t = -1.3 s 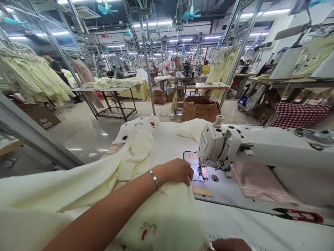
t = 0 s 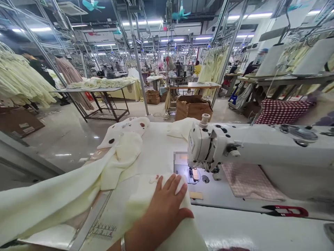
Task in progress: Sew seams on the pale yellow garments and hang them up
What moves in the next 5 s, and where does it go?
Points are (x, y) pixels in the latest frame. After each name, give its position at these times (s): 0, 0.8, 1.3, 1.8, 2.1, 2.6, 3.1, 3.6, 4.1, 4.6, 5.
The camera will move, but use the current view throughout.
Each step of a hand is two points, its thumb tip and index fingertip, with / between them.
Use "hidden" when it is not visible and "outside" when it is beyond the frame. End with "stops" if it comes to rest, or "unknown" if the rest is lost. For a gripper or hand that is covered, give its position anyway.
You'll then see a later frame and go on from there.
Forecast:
pale yellow printed garment: (144, 206) (155, 194) (155, 204) (156, 200) (154, 178) (154, 168) (154, 163) (145, 206) (24, 226) hidden outside
left hand: (195, 212)/(188, 185) (198, 195)/(194, 182) (215, 221)/(214, 196) (209, 240)/(201, 228) (197, 212)/(195, 194) (191, 188)/(190, 187) (190, 176)/(188, 177) (194, 217)/(189, 220) (212, 243)/(205, 249) unknown

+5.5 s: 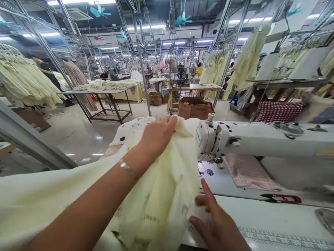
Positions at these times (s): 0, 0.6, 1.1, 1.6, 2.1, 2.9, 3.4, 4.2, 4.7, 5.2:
pale yellow printed garment: (154, 185) (158, 197) (163, 199) (160, 201) (156, 206) (155, 208) (150, 187) (160, 173) (159, 160) (171, 179)
left hand: (171, 134)/(171, 132) (187, 173)/(187, 173) (189, 172)/(189, 174) (190, 180)/(192, 182) (182, 182)/(183, 183) (187, 178)/(186, 181) (198, 195)/(196, 180) (198, 184)/(201, 183) (195, 165)/(192, 166) (196, 201)/(207, 190)
right hand: (199, 219)/(205, 187) (194, 212)/(191, 205) (209, 215)/(207, 209) (192, 208)/(189, 217) (195, 231)/(185, 230) (196, 238)/(184, 239) (205, 216)/(197, 217) (210, 201)/(202, 203) (206, 182)/(199, 179) (146, 209)/(135, 196)

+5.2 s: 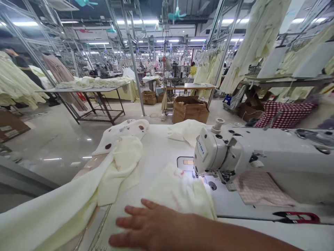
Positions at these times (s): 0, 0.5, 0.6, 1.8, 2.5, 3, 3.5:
pale yellow printed garment: (167, 199) (144, 202) (142, 194) (141, 188) (141, 186) (151, 213) (153, 208)
left hand: (198, 223)/(211, 211) (164, 226)/(168, 200) (170, 222)/(172, 203) (196, 198)/(197, 191) (182, 210)/(183, 190) (202, 211)/(203, 202) (203, 214)/(201, 196)
right hand: outside/(117, 234) (216, 219)/(204, 205) (219, 216)/(208, 203) unknown

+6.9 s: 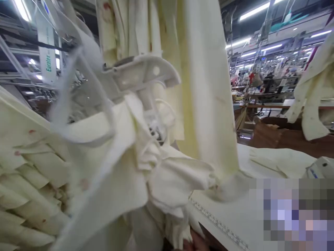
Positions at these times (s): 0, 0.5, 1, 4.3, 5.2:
pale yellow printed garment: hidden (144, 166) (161, 167) (217, 188) (225, 191)
pale yellow sleeve piece: hidden (234, 226) (274, 241) hidden outside

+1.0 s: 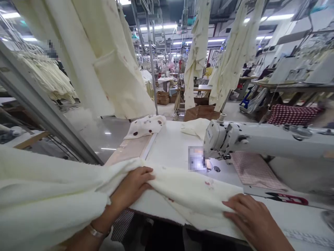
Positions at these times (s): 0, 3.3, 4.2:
pale yellow printed garment: (57, 192) (150, 177) (158, 174)
pale yellow sleeve piece: (193, 192) (313, 193) (275, 191)
pale yellow sleeve piece: (201, 216) (325, 209) hidden
left hand: (152, 185)/(156, 179) (191, 192)/(191, 172) (273, 198)/(274, 184)
right hand: (227, 214)/(226, 205) (294, 200)/(288, 194) (287, 188)/(280, 184)

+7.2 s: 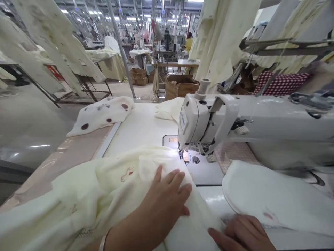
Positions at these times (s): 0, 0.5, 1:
pale yellow printed garment: (107, 195) (113, 190) (97, 173)
pale yellow sleeve piece: (185, 209) (182, 207) (167, 196)
left hand: (191, 204)/(190, 184) (186, 200)/(188, 187) (171, 174)/(176, 164)

